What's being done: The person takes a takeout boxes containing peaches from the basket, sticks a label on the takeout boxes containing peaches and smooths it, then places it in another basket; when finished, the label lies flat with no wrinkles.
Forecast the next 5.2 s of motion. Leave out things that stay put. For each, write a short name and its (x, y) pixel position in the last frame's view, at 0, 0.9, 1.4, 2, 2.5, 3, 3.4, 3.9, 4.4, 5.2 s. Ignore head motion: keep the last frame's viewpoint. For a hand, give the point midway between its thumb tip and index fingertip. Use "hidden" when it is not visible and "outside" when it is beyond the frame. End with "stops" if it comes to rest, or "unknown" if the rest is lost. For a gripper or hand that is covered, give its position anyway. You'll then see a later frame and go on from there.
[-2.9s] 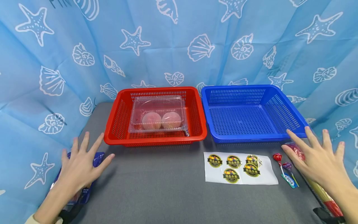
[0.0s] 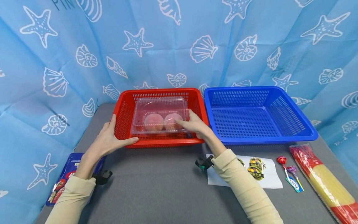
clear plastic takeout box with two peaches: (161, 116) (158, 115) (158, 115) (157, 112) (160, 107) (163, 116) (164, 137) (167, 173) (167, 189) (168, 180)
right hand: (181, 115) (181, 116) (182, 115) (184, 112) (192, 107) (201, 118) (207, 140) (209, 170) (206, 185) (202, 182)

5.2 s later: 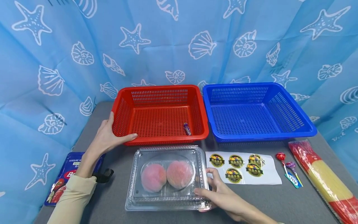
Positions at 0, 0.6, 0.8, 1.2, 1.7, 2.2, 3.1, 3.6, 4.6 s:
left hand: (132, 123) (133, 123) (131, 122) (126, 125) (131, 149) (149, 170) (149, 171) unknown
right hand: (202, 180) (200, 177) (200, 177) (203, 176) (220, 157) (220, 155) (219, 161) stops

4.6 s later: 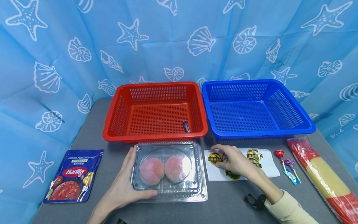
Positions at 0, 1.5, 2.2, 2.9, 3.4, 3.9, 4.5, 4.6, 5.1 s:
round black and gold fruit label: (215, 158) (212, 154) (167, 159) stops
left hand: (149, 168) (150, 164) (150, 164) (150, 163) (154, 165) (163, 176) stops
right hand: (217, 159) (212, 155) (168, 161) (165, 162) (166, 162) (166, 161) (163, 163) (163, 163) (166, 162)

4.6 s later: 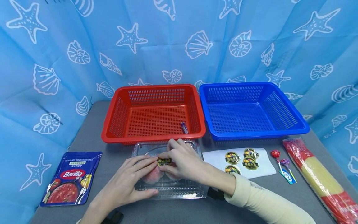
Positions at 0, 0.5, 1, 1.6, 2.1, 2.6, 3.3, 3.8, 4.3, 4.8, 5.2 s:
left hand: (162, 177) (162, 178) (163, 177) (162, 178) (162, 177) (162, 178) (162, 177) (155, 172) (139, 165) (139, 169) (142, 172)
right hand: (162, 164) (165, 163) (168, 162) (171, 162) (175, 163) (177, 165) (178, 166) (187, 154) (238, 126) (292, 114) (294, 117)

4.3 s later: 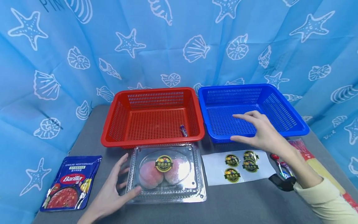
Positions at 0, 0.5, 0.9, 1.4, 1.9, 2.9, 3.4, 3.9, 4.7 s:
clear plastic takeout box with two peaches: (166, 173) (166, 173) (166, 173) (166, 175) (169, 180) (218, 114) (241, 102) (244, 111) (244, 114)
round black and gold fruit label: (163, 164) (163, 164) (163, 164) (163, 166) (165, 169) (213, 103) (241, 92) (246, 103) (243, 106)
left hand: (138, 168) (138, 172) (141, 176) (137, 180) (137, 188) (187, 124) (220, 108) (232, 113) (229, 113)
right hand: (236, 128) (291, 116) (293, 118) (294, 120) stops

